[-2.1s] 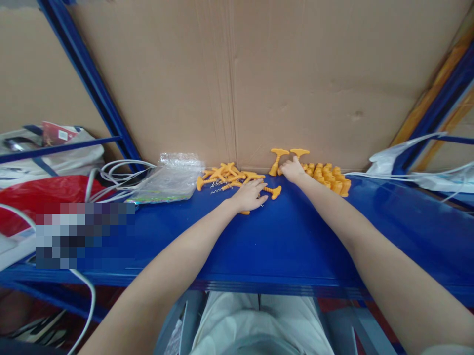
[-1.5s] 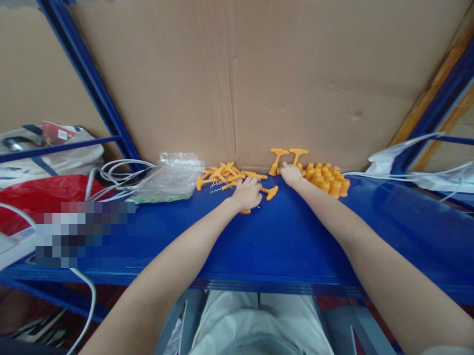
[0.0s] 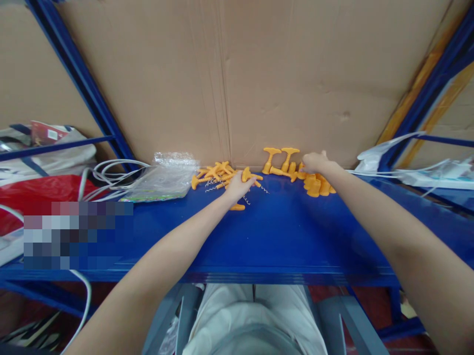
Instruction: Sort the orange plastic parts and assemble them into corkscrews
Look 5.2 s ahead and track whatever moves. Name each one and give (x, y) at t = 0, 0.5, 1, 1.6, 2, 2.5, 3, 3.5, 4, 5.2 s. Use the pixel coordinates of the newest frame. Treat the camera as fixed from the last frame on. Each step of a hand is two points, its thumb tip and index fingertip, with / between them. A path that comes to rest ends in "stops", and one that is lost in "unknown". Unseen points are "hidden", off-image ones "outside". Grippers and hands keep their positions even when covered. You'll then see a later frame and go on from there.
orange T-handle corkscrew: (251, 179) (257, 188) (255, 191) (254, 190) (255, 186) (255, 185) stops
orange plastic sleeve: hidden (292, 185) (288, 184) (285, 187) (275, 186) (275, 184) stops
left hand: (255, 177)/(254, 176) (252, 185)/(256, 178) (249, 194)/(251, 190) (248, 192)/(250, 189) (249, 190)/(253, 184) (251, 188)/(253, 182) (253, 187)/(254, 182) (254, 187)/(256, 183) (256, 185)/(255, 181) (258, 184)/(253, 181)
right hand: (301, 170)/(303, 167) (288, 180)/(292, 180) (291, 188)/(287, 184) (287, 190)/(280, 187) (275, 189)/(269, 185) (274, 189)/(267, 180) (276, 178)/(279, 185) (275, 184)/(275, 180) (276, 170)/(278, 187) (275, 169)/(279, 189)

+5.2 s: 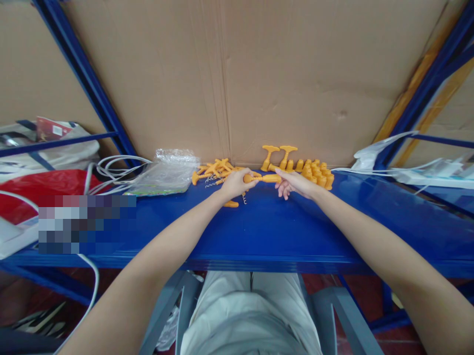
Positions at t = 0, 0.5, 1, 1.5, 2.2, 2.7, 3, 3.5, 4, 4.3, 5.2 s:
orange T-handle corkscrew: (252, 178) (252, 179) (257, 180) (278, 162) (262, 143) (257, 147) (254, 147) (260, 150) stops
orange plastic sleeve: (272, 178) (270, 180) (267, 182) (288, 173) (262, 163) (256, 163) (253, 163) (257, 165) stops
left hand: (256, 181)/(252, 178) (255, 181)/(251, 177) (258, 182)/(258, 174) (250, 185)/(251, 180) (252, 189)/(251, 193) (252, 189)/(251, 193) (252, 189)/(251, 193) (252, 190)/(251, 193) (254, 190)/(253, 192) (253, 189)/(252, 188) (243, 178)/(247, 176)
right hand: (273, 166)/(276, 186) (270, 170)/(271, 178) (268, 189)/(261, 190) (284, 172)/(277, 174) (260, 153)/(255, 150) (258, 156)/(252, 154) (254, 156)/(249, 155) (259, 158)/(255, 158) unknown

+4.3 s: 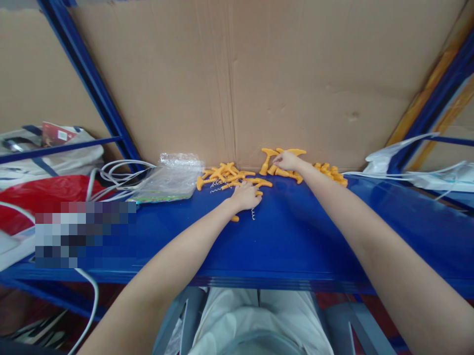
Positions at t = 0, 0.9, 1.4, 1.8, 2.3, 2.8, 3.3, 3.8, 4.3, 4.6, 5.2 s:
orange plastic sleeve: hidden hidden (308, 182) (290, 188) (287, 187) (284, 184) (287, 184) (278, 183) stops
left hand: (260, 194)/(259, 193) (250, 183)/(253, 180) (254, 175)/(256, 174) (258, 176)/(257, 181) (257, 186)/(258, 186) (255, 185)/(254, 183) (255, 186)/(254, 187) (258, 184)/(258, 184) stops
right hand: (276, 164)/(271, 165) (309, 180)/(314, 176) (307, 179)/(308, 182) (288, 184)/(286, 179) (285, 194)/(286, 192) (285, 189)/(282, 183) (289, 188)/(286, 183) (278, 187)/(272, 182) (280, 189)/(277, 179) (278, 176)/(283, 184) (277, 176)/(281, 181)

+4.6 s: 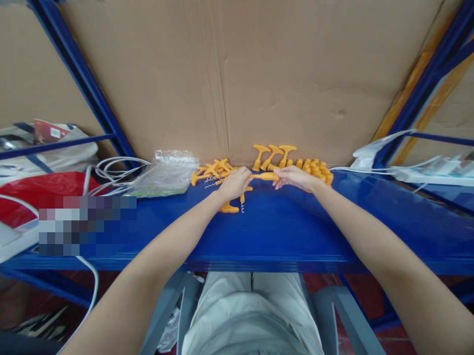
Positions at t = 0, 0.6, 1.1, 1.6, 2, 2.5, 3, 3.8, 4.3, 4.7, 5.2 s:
orange T-handle corkscrew: (250, 177) (250, 177) (249, 177) (249, 177) (249, 176) (249, 175) (248, 175) (249, 177) (251, 177) (254, 179) (273, 156)
orange plastic sleeve: (270, 177) (267, 176) (266, 176) (267, 176) (266, 175) (266, 174) (264, 175) (264, 177) (268, 178) (267, 181) (283, 169)
left hand: (250, 178)/(250, 181) (250, 178)/(249, 181) (251, 179)/(249, 182) (250, 178)/(249, 181) (249, 177)/(248, 181) (250, 177)/(248, 180) (249, 177)/(248, 180) (249, 178)/(248, 180) (250, 178)/(249, 179) (253, 181)/(252, 181) (253, 189)/(251, 185)
right hand: (269, 172)/(273, 179) (268, 172)/(272, 176) (271, 178)/(268, 169) (268, 171)/(272, 177) (268, 176)/(271, 175) (266, 165)/(272, 180) (264, 173)/(266, 181) (263, 177)/(261, 171) (264, 180)/(260, 176) (262, 184)/(261, 180) (277, 167)/(277, 169)

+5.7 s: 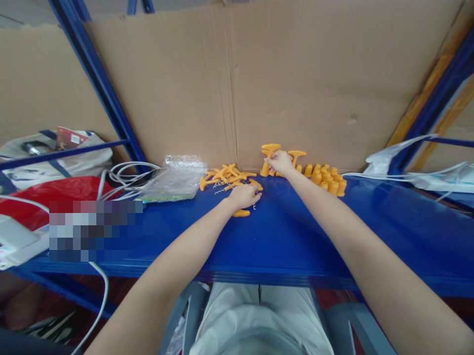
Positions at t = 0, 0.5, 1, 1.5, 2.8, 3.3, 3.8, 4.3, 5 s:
orange T-handle corkscrew: (271, 150) (256, 152) (259, 154) stops
orange plastic sleeve: (271, 168) (256, 168) (259, 169) stops
orange plastic sleeve: hidden hidden hidden hidden hidden hidden hidden (301, 159) (287, 187)
orange corkscrew with sleeve: (295, 161) (295, 161) (296, 162) (304, 166) hidden hidden hidden hidden hidden
left hand: (259, 194)/(255, 194) (259, 194)/(256, 195) (259, 194)/(256, 195) (259, 194)/(256, 194) (257, 190)/(256, 194) (257, 191)/(256, 195) (253, 191)/(257, 194) (256, 192)/(263, 188) (257, 186)/(256, 186)
right hand: (264, 159)/(266, 162) (254, 160)/(257, 159) (259, 161)/(260, 160) (258, 163)/(260, 162) (315, 169)/(317, 165) unknown

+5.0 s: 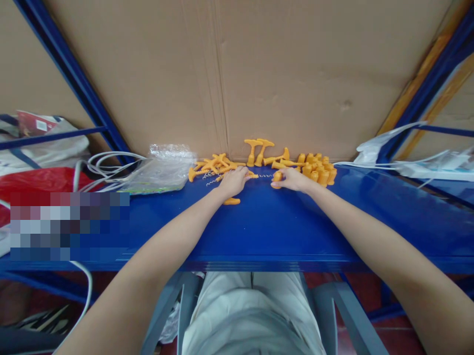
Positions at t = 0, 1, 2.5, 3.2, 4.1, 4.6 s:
orange plastic sleeve: (278, 177) (268, 177) (268, 176) (267, 177) (269, 176) hidden
right hand: (271, 184)/(273, 183) (268, 180)/(264, 176) (270, 164)/(272, 181) stops

